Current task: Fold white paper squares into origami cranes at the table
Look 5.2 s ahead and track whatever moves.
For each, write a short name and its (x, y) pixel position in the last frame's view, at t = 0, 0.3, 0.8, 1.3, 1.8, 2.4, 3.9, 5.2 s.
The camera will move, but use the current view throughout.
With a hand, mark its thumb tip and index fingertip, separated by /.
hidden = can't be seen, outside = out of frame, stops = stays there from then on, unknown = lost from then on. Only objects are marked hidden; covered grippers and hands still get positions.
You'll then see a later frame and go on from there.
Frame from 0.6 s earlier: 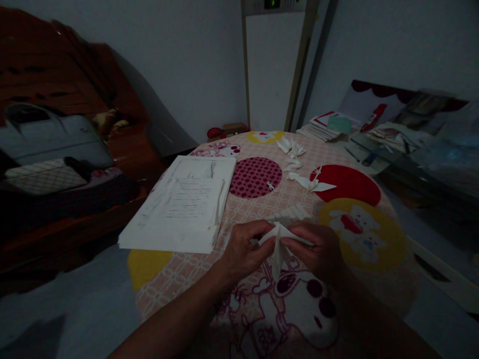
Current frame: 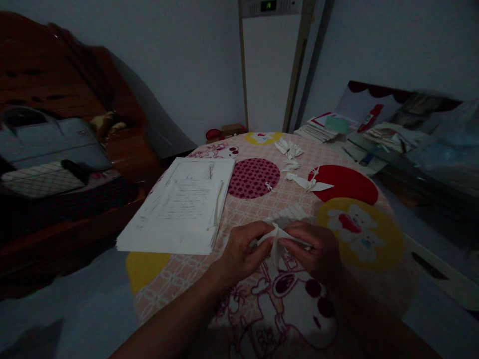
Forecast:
folded white paper square: (277, 238) (277, 238) (277, 232) (278, 228) (273, 221) (267, 219) (269, 224) (254, 220)
left hand: (275, 240)/(275, 243) (273, 242)/(277, 242) (274, 236)/(277, 237) (274, 231)/(275, 231) (274, 216)/(270, 214) (267, 220)/(267, 218) (266, 220)/(264, 220) (249, 202)/(244, 207)
right hand: (282, 238)/(283, 244) (283, 239)/(279, 240) (283, 236)/(278, 238) (283, 233)/(279, 235) (277, 219)/(277, 225) (273, 220)/(267, 220) (272, 225)/(270, 231) (262, 234)/(265, 245)

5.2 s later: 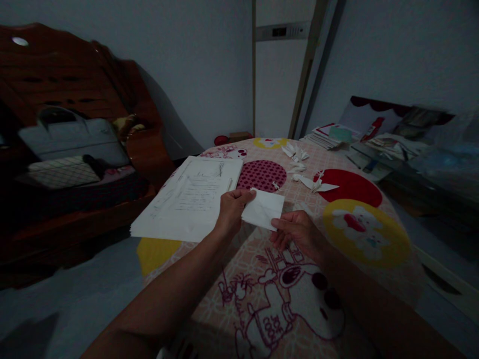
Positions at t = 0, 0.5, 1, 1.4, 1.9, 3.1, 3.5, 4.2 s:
folded white paper square: (263, 209) (263, 209) (269, 208) (277, 200) (281, 196) (278, 238) (283, 239) (282, 231)
left hand: (259, 192)/(254, 198) (257, 195)/(251, 201) (264, 196)/(256, 203) (271, 201)/(262, 213) (269, 201)/(261, 209) (274, 215)/(274, 216) (272, 235)/(284, 230) (267, 232)/(280, 229)
right hand: (271, 222)/(273, 234) (273, 220)/(275, 231) (273, 222)/(275, 230) (277, 215)/(278, 224) (278, 215)/(279, 224) (287, 231)/(295, 235) (289, 234)/(298, 237) (291, 230)/(299, 235)

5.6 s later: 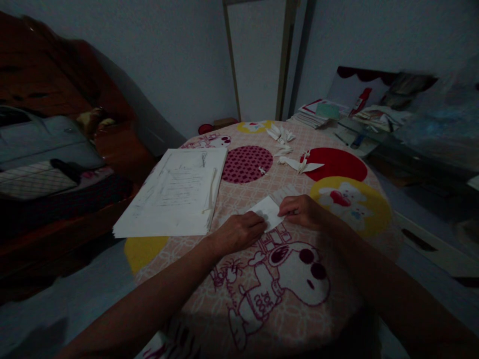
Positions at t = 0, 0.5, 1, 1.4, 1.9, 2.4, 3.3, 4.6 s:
left hand: (262, 233)/(266, 230) (261, 224)/(259, 226) (260, 219)/(258, 222) (259, 219)/(256, 222) (257, 219)/(256, 223) (258, 221)/(256, 225) (257, 225)/(256, 228) (256, 221)/(256, 224)

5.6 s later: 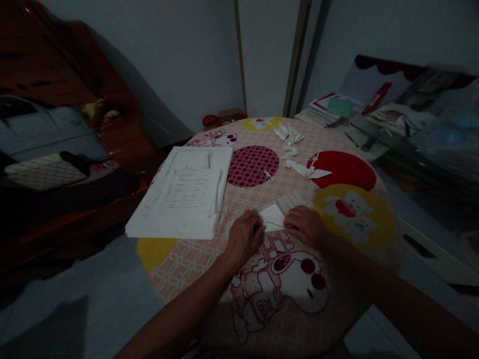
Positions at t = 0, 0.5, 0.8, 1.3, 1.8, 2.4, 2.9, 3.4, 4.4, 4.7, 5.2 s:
left hand: (263, 227)/(263, 229) (262, 227)/(263, 230) (261, 227)/(261, 232) (262, 227)/(260, 232) (262, 227)/(259, 232) (268, 231)/(273, 231) (263, 241)/(276, 230) (267, 242)/(277, 229) (267, 244)/(275, 232) (257, 247)/(266, 237) (263, 224)/(260, 214)
right hand: (284, 228)/(287, 229) (278, 229)/(283, 231) (280, 229)/(284, 228) (284, 225)/(286, 229) (282, 224)/(285, 229) (288, 226)/(288, 227) (288, 223)/(289, 225) (284, 225)/(288, 224) (281, 226)/(277, 227) stops

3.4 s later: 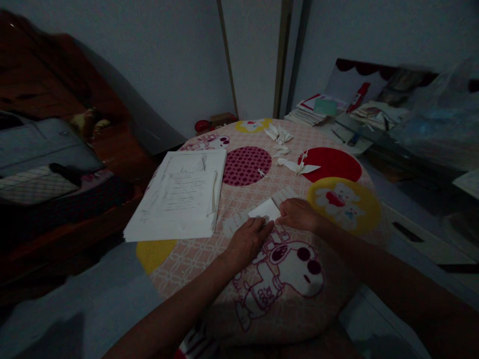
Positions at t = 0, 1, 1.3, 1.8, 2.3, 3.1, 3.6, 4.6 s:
folded white paper square: (265, 211) (262, 213) (261, 213) (263, 214) (273, 219) (270, 222) (270, 220) (270, 218)
left hand: (264, 236)/(273, 224) (264, 237)/(271, 226) (255, 241)/(263, 231) (259, 219)/(256, 210) (264, 217)/(268, 206) (268, 219)/(270, 221) (271, 241)/(273, 224) (265, 222)/(263, 226)
right hand: (279, 219)/(283, 218) (277, 220)/(272, 221) (272, 221)/(273, 220) (273, 222)/(273, 219) (277, 205)/(279, 210) (279, 219)/(280, 228) (278, 227)/(272, 229) (277, 226)/(278, 229)

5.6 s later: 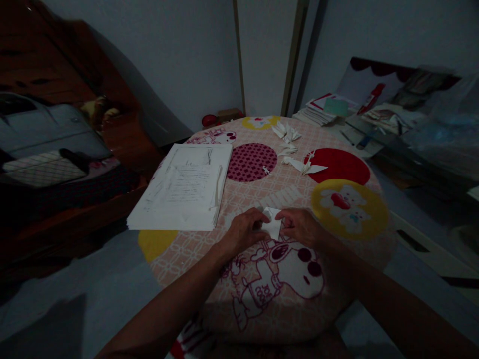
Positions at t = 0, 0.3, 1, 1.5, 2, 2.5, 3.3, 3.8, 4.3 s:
left hand: (267, 235)/(268, 223) (269, 236)/(268, 225) (265, 219)/(263, 223) (265, 225)/(264, 227) (267, 231)/(267, 233) (267, 221)/(263, 203) (260, 211)/(265, 209) (262, 213)/(262, 217) (259, 209)/(254, 217)
right hand: (284, 232)/(276, 224) (281, 230)/(277, 225) (280, 223)/(280, 227) (276, 212)/(273, 211) (272, 213)/(270, 212) (276, 207)/(274, 206) (270, 208)/(273, 210) (269, 207)/(271, 210) (272, 217)/(279, 224)

